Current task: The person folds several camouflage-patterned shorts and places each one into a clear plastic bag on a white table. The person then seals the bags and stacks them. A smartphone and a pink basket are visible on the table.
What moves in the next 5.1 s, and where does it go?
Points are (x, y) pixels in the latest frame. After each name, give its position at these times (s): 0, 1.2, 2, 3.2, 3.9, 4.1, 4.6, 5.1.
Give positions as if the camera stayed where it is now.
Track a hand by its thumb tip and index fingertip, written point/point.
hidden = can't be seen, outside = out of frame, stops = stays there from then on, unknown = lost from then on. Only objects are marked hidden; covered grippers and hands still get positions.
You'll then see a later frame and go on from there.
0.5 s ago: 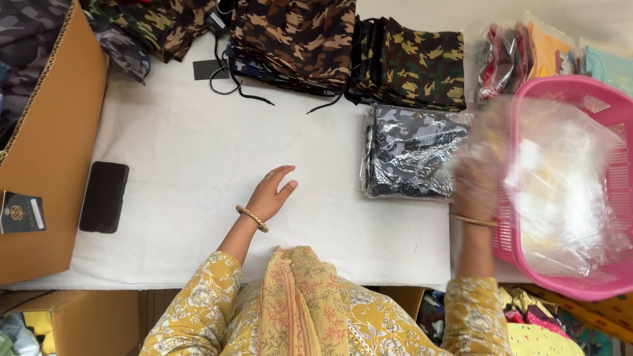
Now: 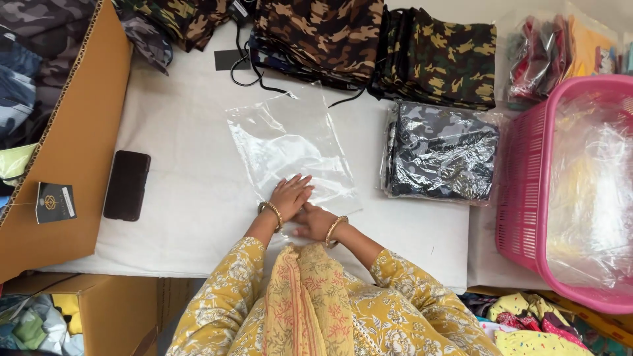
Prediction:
clear plastic bag: (291, 153) (304, 148) stops
brown camouflage shorts: (318, 36) (323, 161) (291, 148) (271, 179) (276, 170) (274, 168) (280, 172) (280, 174)
left hand: (311, 191)/(316, 181) (294, 173)/(288, 160) (298, 146)/(301, 127) (255, 183)/(246, 172) (280, 195)/(279, 172) (275, 186)/(271, 170) (199, 161)/(178, 149) (165, 161)/(158, 161)
right hand: (294, 226)/(295, 208) (297, 214)/(293, 216) (341, 178)/(350, 170) (363, 185)/(372, 181) (366, 188)/(376, 185) stops

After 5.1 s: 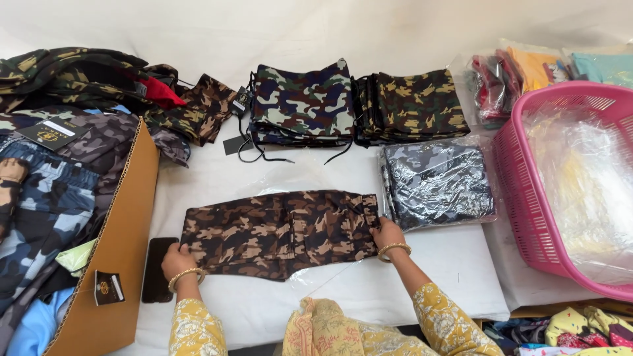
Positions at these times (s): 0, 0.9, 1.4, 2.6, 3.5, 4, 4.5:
clear plastic bag: (283, 204) (283, 204) (283, 204) (283, 204) (283, 211) (271, 208) (274, 210)
brown camouflage shorts: (282, 233) (327, 232) (316, 238) (357, 220) (376, 239) (359, 272) (351, 261)
left hand: (184, 243)/(178, 244) (300, 251)/(286, 229) (270, 245)/(258, 244) (320, 265)/(321, 241) (303, 240)/(309, 223) (306, 242)/(303, 222) (306, 236)/(314, 229)
right hand: (372, 228)/(379, 224) (358, 230)/(370, 225) (359, 229)/(363, 221) (367, 232)/(364, 218) (392, 253)/(387, 241) (380, 276)/(368, 270) (367, 266)/(360, 262)

